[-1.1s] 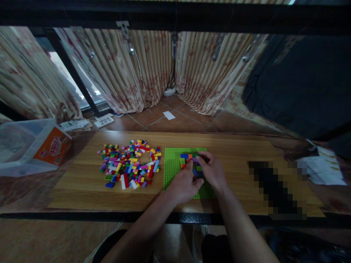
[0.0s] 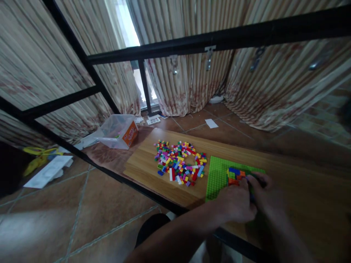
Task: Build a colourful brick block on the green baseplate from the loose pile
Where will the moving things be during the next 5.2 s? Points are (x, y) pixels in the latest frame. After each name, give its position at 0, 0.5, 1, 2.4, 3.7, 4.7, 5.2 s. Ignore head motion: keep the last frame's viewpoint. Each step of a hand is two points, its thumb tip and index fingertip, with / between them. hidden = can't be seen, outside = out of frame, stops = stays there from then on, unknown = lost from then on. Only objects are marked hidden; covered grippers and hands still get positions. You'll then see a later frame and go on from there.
lime green brick: hidden hidden hidden (237, 174) (238, 174) (261, 170) (260, 171)
left hand: (255, 206)/(245, 182) (254, 207)/(246, 182) (207, 166)/(212, 165) (240, 177)/(239, 173) (236, 175)/(236, 168) (226, 170)/(229, 165) (228, 174)/(230, 169)
right hand: (249, 175)/(249, 174) (245, 174)/(247, 175) (247, 174)/(248, 176) (275, 171)/(266, 169) (245, 179)/(241, 168) (266, 174)/(262, 169) (264, 175)/(259, 170)

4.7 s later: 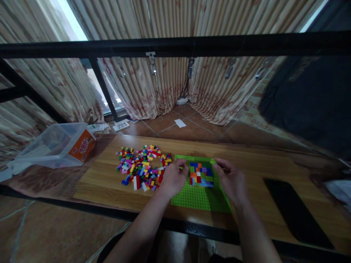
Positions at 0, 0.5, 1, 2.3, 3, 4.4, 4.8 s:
lime green brick: (212, 161) (211, 163) (198, 168) (197, 180) (193, 180) hidden (190, 179)
left hand: (186, 167)/(189, 163) (188, 171)/(190, 166) (190, 173)/(191, 167) (185, 177)/(189, 179) (187, 177)/(189, 186) (190, 180)/(190, 183) (167, 167)/(172, 166)
right hand: (214, 164)/(213, 161) (213, 165)/(211, 162) (200, 170)/(199, 167) (200, 181)/(196, 180) (195, 180)/(195, 181) (195, 183)/(195, 183) (196, 184)/(195, 182)

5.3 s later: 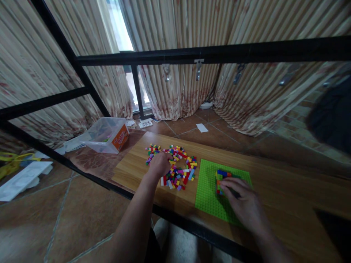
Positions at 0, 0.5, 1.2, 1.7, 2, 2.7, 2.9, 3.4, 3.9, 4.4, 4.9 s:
yellow brick: hidden hidden (214, 166) (197, 157) (170, 145) (189, 161) (195, 165) (231, 170) (225, 175) stops
left hand: (167, 163)/(173, 159) (172, 164)/(178, 159) (216, 169)/(211, 169) (199, 159)/(195, 161) (173, 147)/(170, 149) (189, 159)/(189, 164) (196, 162)/(194, 170) (212, 171)/(208, 178) (215, 180)/(213, 185) stops
right hand: (223, 187)/(219, 186) (225, 183)/(221, 183) (213, 169)/(211, 170) (202, 169)/(200, 172) (194, 169)/(192, 171) (194, 165)/(192, 157) (197, 167)/(192, 164) (237, 173)/(232, 173) (230, 176)/(226, 176) (231, 172)/(231, 172) (225, 170)/(226, 170)

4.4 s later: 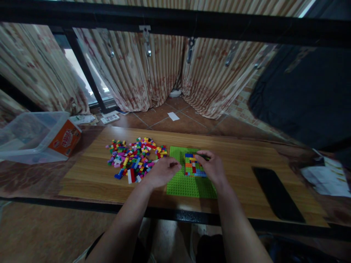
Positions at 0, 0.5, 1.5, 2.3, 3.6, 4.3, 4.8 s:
yellow brick: hidden hidden hidden (180, 158) (160, 154) (150, 154) (153, 155)
left hand: (182, 167)/(181, 172) (180, 167)/(180, 172) (162, 155)/(161, 154) (176, 160)/(179, 160) (166, 158)/(166, 158) (152, 154)/(150, 153) (156, 156)/(156, 155)
right hand: (196, 155)/(196, 154) (191, 154)/(192, 153) (192, 155)/(192, 156) (187, 154)/(185, 149) (165, 153)/(165, 156) (156, 156)/(155, 154) (158, 156)/(153, 151)

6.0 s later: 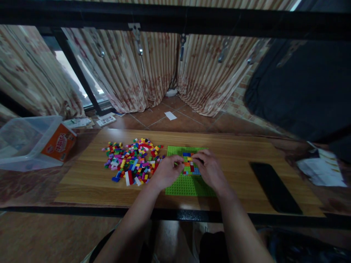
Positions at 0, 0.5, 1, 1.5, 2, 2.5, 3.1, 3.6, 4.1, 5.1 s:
left hand: (183, 165)/(186, 164) (183, 166)/(187, 163) (186, 170)/(191, 161) (186, 171)/(190, 159) (188, 173)/(190, 160) (188, 173)/(190, 160) (186, 172)/(186, 155) (186, 174)/(184, 156) (160, 163)/(165, 162) (114, 162)/(119, 156)
right hand: (194, 158)/(191, 160) (194, 158)/(190, 161) (194, 158)/(190, 161) (195, 158)/(192, 159) (197, 158)/(196, 155) (196, 157)/(195, 156) (206, 151)/(205, 149) (203, 152)/(202, 150) (202, 153)/(202, 151) (200, 153)/(200, 154)

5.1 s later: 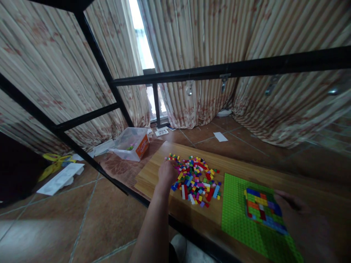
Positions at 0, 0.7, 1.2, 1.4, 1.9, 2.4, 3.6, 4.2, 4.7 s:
magenta brick: hidden (205, 170) (243, 187) (248, 190) (289, 198) (277, 201) (272, 201) (272, 203) (271, 204)
left hand: (174, 170)/(178, 165) (205, 170)/(205, 176) (247, 185)/(244, 188) (253, 188)/(246, 194) (259, 194)/(254, 199) (268, 202)/(261, 206) (288, 229)/(286, 219) (288, 230)/(286, 219) (286, 232)/(280, 214)
right hand: (277, 196)/(274, 195) (281, 194)/(275, 191) (256, 193)/(247, 185) (254, 195)/(245, 190) (297, 202)/(288, 200) (286, 205)/(281, 204) (275, 205)/(272, 202) (278, 206)/(274, 201) (279, 205)/(273, 202)

